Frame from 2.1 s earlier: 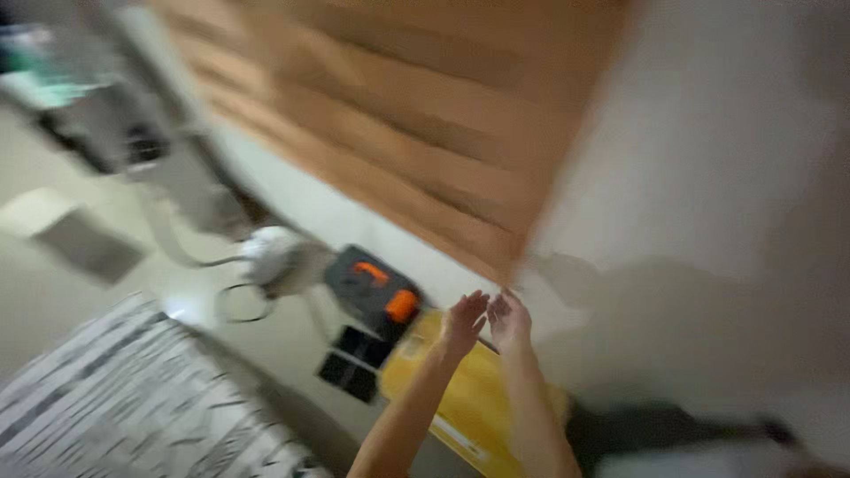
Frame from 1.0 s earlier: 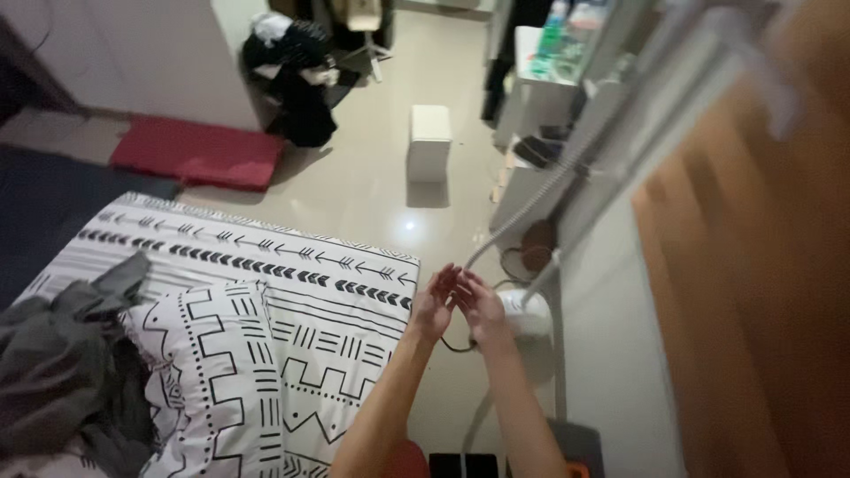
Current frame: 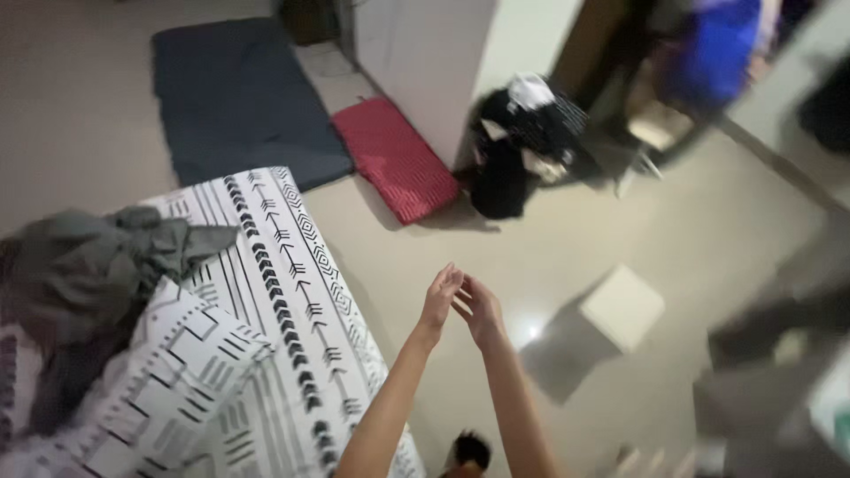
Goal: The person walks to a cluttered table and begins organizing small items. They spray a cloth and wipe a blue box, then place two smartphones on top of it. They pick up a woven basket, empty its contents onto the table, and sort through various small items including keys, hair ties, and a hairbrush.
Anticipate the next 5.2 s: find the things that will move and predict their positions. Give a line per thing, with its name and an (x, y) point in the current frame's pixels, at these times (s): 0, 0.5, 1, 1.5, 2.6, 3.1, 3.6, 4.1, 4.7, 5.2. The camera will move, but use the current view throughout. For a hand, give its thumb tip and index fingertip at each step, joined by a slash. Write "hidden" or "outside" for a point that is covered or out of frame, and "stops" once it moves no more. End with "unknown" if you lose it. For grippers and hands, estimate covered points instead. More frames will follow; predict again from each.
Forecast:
left hand: (455, 277)/(450, 267) (510, 225)/(498, 213) (454, 151)/(446, 145) (402, 99)/(395, 99) (83, 49)/(84, 56) (8, 25)/(16, 33) outside outside outside outside
right hand: (477, 282)/(461, 275) (542, 224)/(522, 223) (493, 141)/(480, 142) (428, 79)/(417, 80) (129, 37)/(124, 41) (76, 30)/(76, 32) outside outside outside outside

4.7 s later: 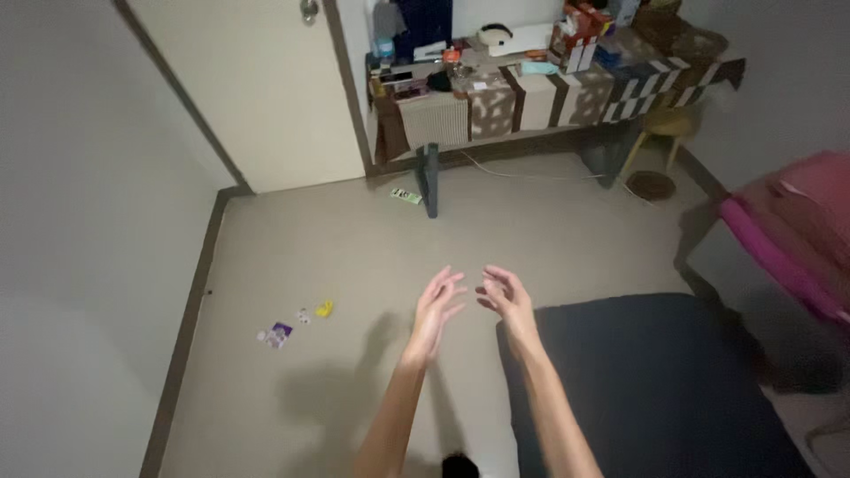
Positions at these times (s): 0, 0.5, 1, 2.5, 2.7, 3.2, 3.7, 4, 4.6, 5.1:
small black fabric pouch: (440, 81) (440, 81) (440, 81) (457, 71) (459, 58) (472, 35) (487, 20) (485, 27) (462, 34) (423, 44)
left hand: (448, 281)/(449, 265) (464, 144)/(464, 141) (492, 85)/(491, 82) (451, 78)/(451, 81) (450, 75)/(445, 73) (467, 42)/(457, 52) (488, 54)/(485, 59) (483, 47)/(482, 56) (448, 63)/(457, 66) (409, 75)/(418, 73)
right hand: (488, 279)/(489, 265) (486, 135)/(488, 130) (507, 75)/(509, 79) (466, 77)/(461, 85) (465, 51)/(463, 61) (473, 39)/(473, 44) (482, 17)/(484, 22) (479, 24)/(482, 30) (456, 33)/(454, 32) (421, 50)/(424, 50)

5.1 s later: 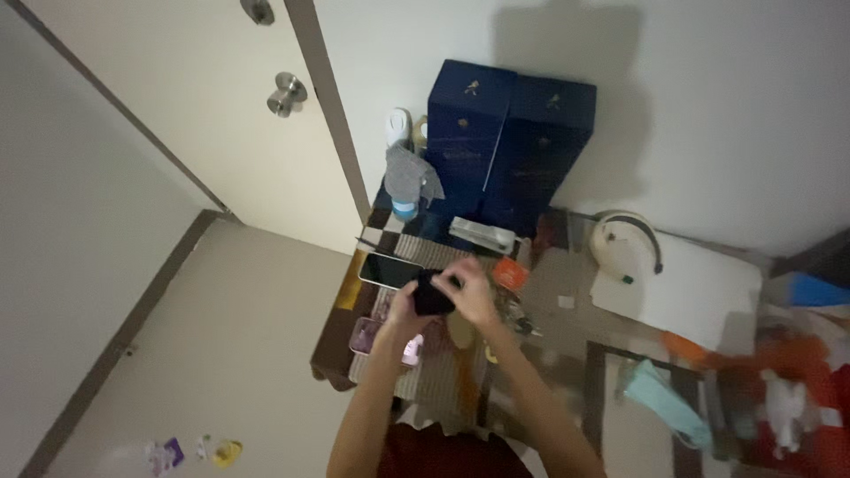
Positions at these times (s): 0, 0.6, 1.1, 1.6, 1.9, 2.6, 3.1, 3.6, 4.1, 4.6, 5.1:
small black fabric pouch: (433, 293) (387, 285) (386, 275) stops
gray cleaning cloth: (412, 177) (412, 177) (412, 177) (412, 177) (403, 181) (405, 214) (548, 188) (457, 249) (514, 158) (529, 150) (526, 147)
spray bottle with white trigger: (405, 207) (405, 207) (405, 207) (405, 207) (400, 218) (398, 238) (418, 220) (418, 231) (419, 215) (427, 209) (418, 214)
left hand: (416, 281)/(435, 276) (394, 285)/(392, 279) (392, 287)/(383, 277) (385, 277)/(382, 256) (401, 230)/(393, 215) (398, 234)/(414, 207) (433, 224)/(427, 186) (423, 187)/(426, 163) (448, 189)/(463, 164) (468, 172)/(475, 165) (463, 174)/(461, 171)
right hand: (433, 285)/(444, 278) (402, 287)/(416, 281) (408, 282)/(423, 275) (414, 261)/(430, 252) (404, 189)/(419, 164) (420, 186)/(412, 164) (563, 193)/(560, 202) (453, 240)/(457, 241) (543, 161)/(532, 145) (562, 132)/(540, 121) (559, 130)/(545, 120)

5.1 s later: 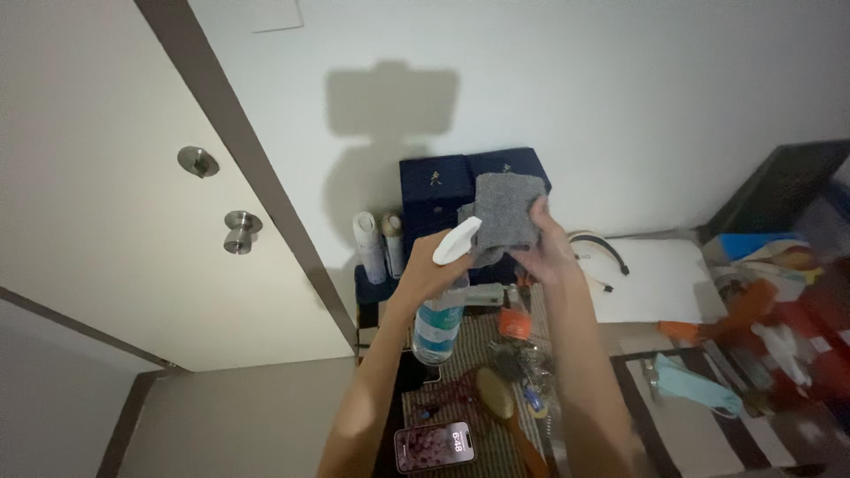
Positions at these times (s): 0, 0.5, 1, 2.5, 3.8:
gray cleaning cloth: (505, 214) (516, 174) (516, 179) (524, 171) (531, 170)
spray bottle with white trigger: (441, 305) (434, 294) (424, 295) (421, 284) (416, 286)
left hand: (472, 256)/(465, 253) (452, 254)/(450, 241) (434, 253)/(429, 240) (424, 251)/(415, 224) (415, 256)/(405, 223)
right hand: (541, 195)/(516, 189) (531, 169)/(531, 161) (485, 169)/(524, 151) (486, 181)/(535, 155) (511, 180)/(520, 173)

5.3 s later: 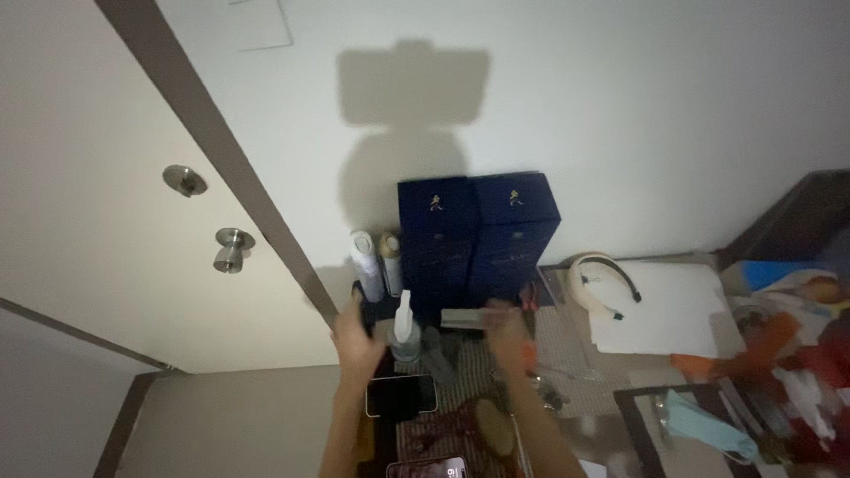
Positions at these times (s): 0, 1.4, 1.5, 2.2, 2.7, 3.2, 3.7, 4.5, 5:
small black fabric pouch: (397, 398) (397, 398) (397, 398) (408, 405) (394, 410) (408, 254) (435, 196) (440, 192) (443, 190)
smartphone with white case: (401, 394) (401, 394) (416, 391) (412, 400) (399, 403) (419, 252) (442, 193) (443, 193) (449, 205)
left hand: (381, 323)/(363, 293) (433, 375)/(439, 367) (408, 402)/(406, 373) (407, 436)/(386, 388) (401, 440)/(378, 399) (404, 283)/(387, 219) (427, 218)/(402, 164) (430, 222)/(406, 171) (434, 301)/(407, 268)
right hand: (482, 315)/(492, 297) (491, 321)/(498, 313) (459, 358)/(460, 353) (425, 394)/(439, 395) (412, 391)/(418, 384) (438, 247)/(452, 230) (464, 198)/(484, 195) (459, 199)/(500, 195) (482, 268)/(496, 257)

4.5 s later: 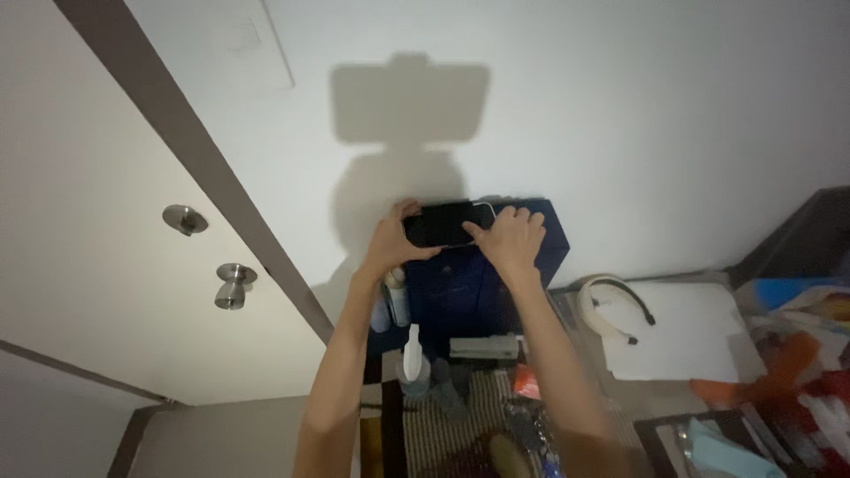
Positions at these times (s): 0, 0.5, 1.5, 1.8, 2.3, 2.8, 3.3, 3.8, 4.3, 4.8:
smartphone with white case: (450, 226) (458, 242) (458, 242) (458, 242) (458, 242) (458, 242) (458, 242) (448, 223) (438, 218) (438, 219)
smartphone with pink case: outside outside outside outside (426, 310) (453, 217) (531, 196) (547, 207) (528, 212) (534, 213)
left hand: (437, 251)/(411, 199) (442, 336)/(414, 302) outside outside/(401, 475) (407, 340)/(376, 277) (445, 244)/(410, 195) (525, 228)/(487, 193) (430, 261)/(403, 197) (413, 246)/(389, 193) (411, 246)/(391, 194)
right hand: (466, 228)/(507, 223) (490, 300)/(505, 288) outside outside (495, 335)/(496, 306) (498, 227)/(500, 200) (556, 207)/(556, 190) (563, 217)/(597, 206) (546, 226)/(574, 211) (546, 236)/(564, 189)

